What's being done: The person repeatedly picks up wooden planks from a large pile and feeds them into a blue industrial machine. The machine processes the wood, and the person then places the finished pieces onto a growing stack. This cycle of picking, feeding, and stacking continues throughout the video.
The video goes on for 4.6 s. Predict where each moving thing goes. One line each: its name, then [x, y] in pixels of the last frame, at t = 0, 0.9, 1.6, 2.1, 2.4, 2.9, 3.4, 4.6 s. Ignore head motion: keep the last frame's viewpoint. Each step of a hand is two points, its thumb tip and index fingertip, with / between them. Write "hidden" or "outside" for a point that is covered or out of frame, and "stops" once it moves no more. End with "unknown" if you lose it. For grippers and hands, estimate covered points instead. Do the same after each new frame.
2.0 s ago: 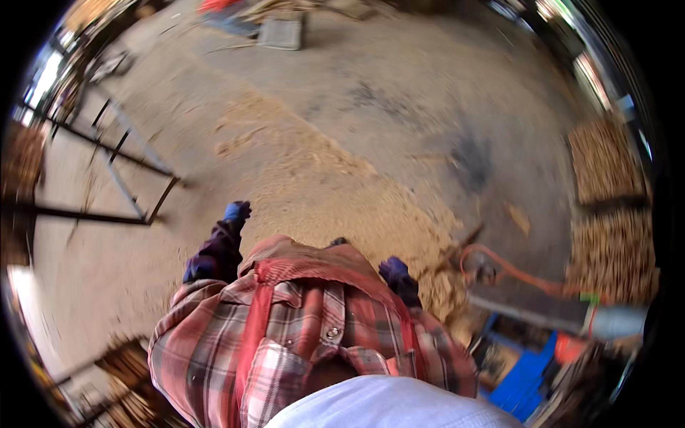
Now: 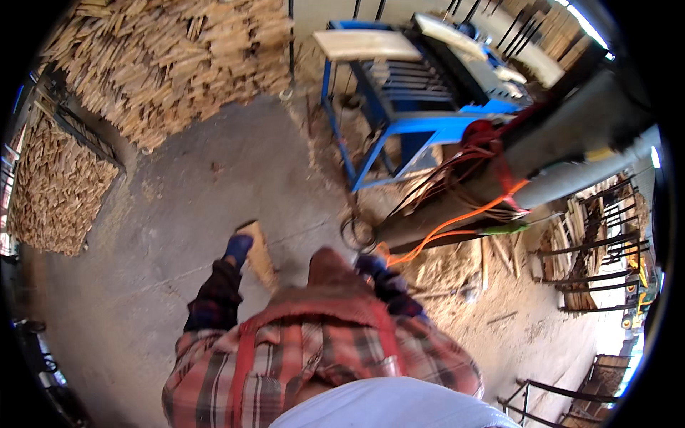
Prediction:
wide pale plank with knots: [367, 45] [367, 45] [395, 44] [397, 41] [407, 46] [430, 52] hidden hidden
pale plank with sawdust patches: [449, 35] [449, 35] [449, 35] [449, 35] [449, 35] [450, 30] [422, 38] [422, 43]
left hand: [253, 242]/[251, 241] [328, 39]/[325, 42] [375, 39]/[374, 43] [374, 41]/[374, 44] [385, 45]/[385, 45] [439, 37]/[439, 39] [390, 34]/[394, 43] [405, 53]/[404, 53]
right hand: [357, 258]/[354, 259] [353, 71]/[348, 74] [386, 64]/[390, 74] [369, 60]/[390, 58] [381, 67]/[400, 67] [418, 60]/[432, 70] [412, 56]/[411, 60] [413, 68]/[424, 69]

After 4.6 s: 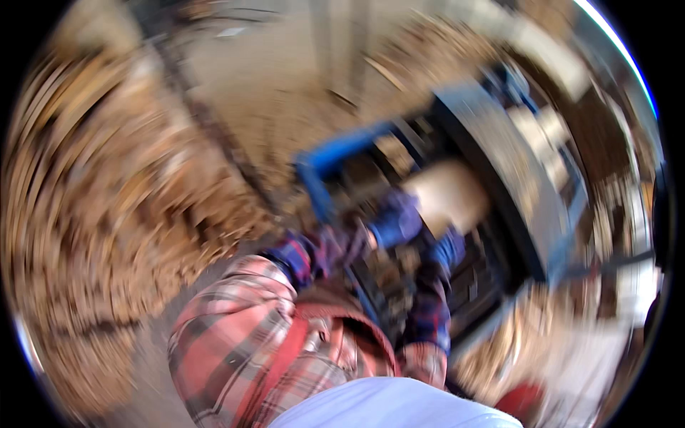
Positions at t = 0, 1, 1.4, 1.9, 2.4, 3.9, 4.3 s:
narrow bark-edged plank: hidden hidden hidden hidden hidden [162, 367] outside
left hand: [417, 219]/[415, 215] [90, 336]/[70, 333] unknown
right hand: [429, 227]/[448, 222] [90, 298]/[73, 281] [77, 284]/[61, 275] [78, 266]/[66, 259] unknown

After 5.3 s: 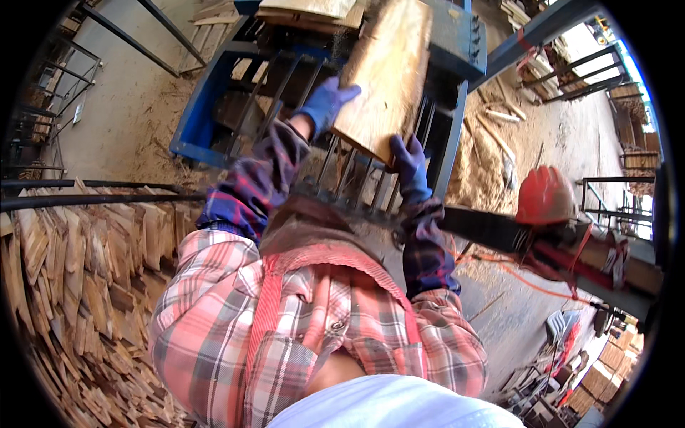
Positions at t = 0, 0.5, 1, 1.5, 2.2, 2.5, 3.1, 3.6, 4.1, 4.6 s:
narrow bark-edged plank: [385, 77] [339, 84] [345, 68] [358, 36] hidden hidden hidden hidden hidden hidden
wide pale bark-edged plank: [310, 6] [310, 6] [310, 6] outside outside outside [323, 82] [317, 62] [333, 38] [333, 18]
left hand: [359, 89]/[353, 87] [310, 100]/[305, 93] [316, 81]/[308, 74] outside outside [360, 23]/[357, 10] [279, 98]/[279, 98] [282, 78]/[276, 75] [305, 51]/[299, 46] outside
right hand: [396, 135]/[395, 127] [325, 148]/[357, 130] [320, 132]/[344, 109] [354, 64]/[371, 52] [355, 12]/[351, 18] [398, 15]/[372, 14] [340, 119]/[339, 127] [302, 132]/[331, 103] [330, 91]/[350, 70] outside/[335, 2]

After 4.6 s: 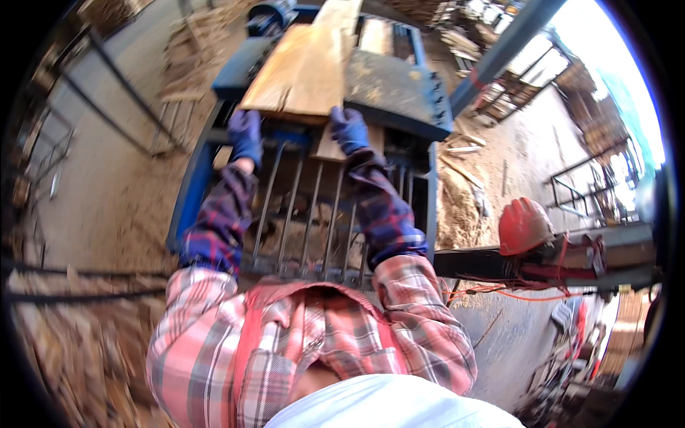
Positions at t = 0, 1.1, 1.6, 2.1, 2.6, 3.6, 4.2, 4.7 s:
tapered plank with split end: [298, 73] [398, 98] [387, 172] [344, 224] [349, 216] [348, 172] [356, 138] hidden
long pale wooden plank: hidden [294, 101] [294, 101] [294, 101] [294, 101] [294, 101] [300, 77] [302, 80]
left hand: [249, 114]/[249, 121] [393, 141]/[389, 125] [338, 174]/[333, 175] [301, 240]/[300, 238] [301, 229]/[299, 226] [322, 188]/[317, 179] [294, 111]/[297, 111] [296, 113]/[301, 111]
right hand: [329, 109]/[330, 121] [438, 149]/[392, 140] [413, 220]/[406, 215] [374, 263]/[367, 261] [354, 277]/[380, 244] [360, 226]/[376, 196] [344, 206]/[352, 193] [335, 246]/[338, 236]

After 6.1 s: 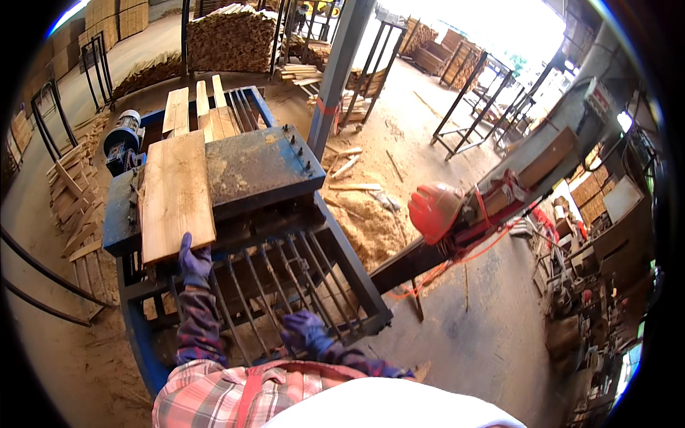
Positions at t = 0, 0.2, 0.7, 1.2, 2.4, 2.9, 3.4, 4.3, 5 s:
long pale wooden plank: [175, 195] [173, 207] [229, 332] [128, 370] [259, 320] [254, 302] [235, 260] hidden hidden
left hand: [183, 236]/[183, 230] [189, 242]/[190, 235] [254, 387]/[247, 370] [168, 417]/[184, 392] [240, 347]/[227, 339] [233, 334]/[224, 333] [214, 292]/[206, 289] outside unknown
right hand: [283, 333]/[284, 324] [283, 314]/[284, 316] [239, 282]/[226, 283] [174, 351]/[162, 337] [299, 347]/[296, 320] [293, 345]/[290, 313] [262, 288]/[261, 262] outside outside

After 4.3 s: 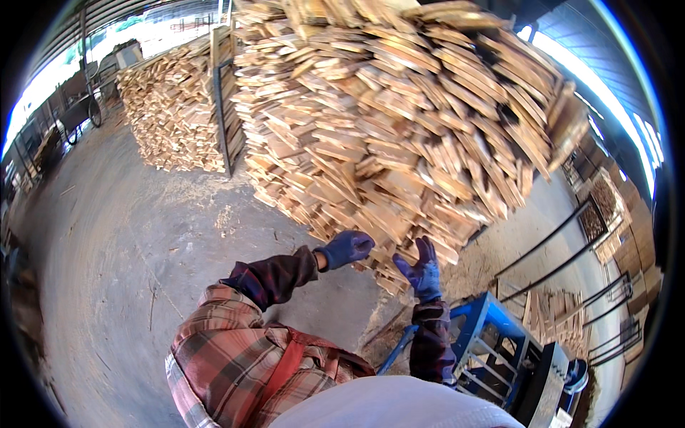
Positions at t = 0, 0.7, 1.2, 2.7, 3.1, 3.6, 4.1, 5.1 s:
bunch of brown bark-edged planks: hidden hidden hidden [365, 159] [352, 293] [455, 368] [552, 394] [461, 423]
left hand: [371, 249]/[371, 245] [457, 43]/[456, 2] [464, 29]/outside [336, 141]/[345, 132] [321, 278]/[326, 276] [456, 349]/[455, 347] [562, 388]/[561, 381] [468, 391]/[469, 389]
right hand: [396, 259]/[419, 240] [371, 279]/[383, 278] [389, 243]/[393, 241] [412, 154]/[400, 148] [396, 305]/[389, 295] [485, 398]/[478, 387] [545, 409]/[539, 418] [437, 427]/[434, 427]

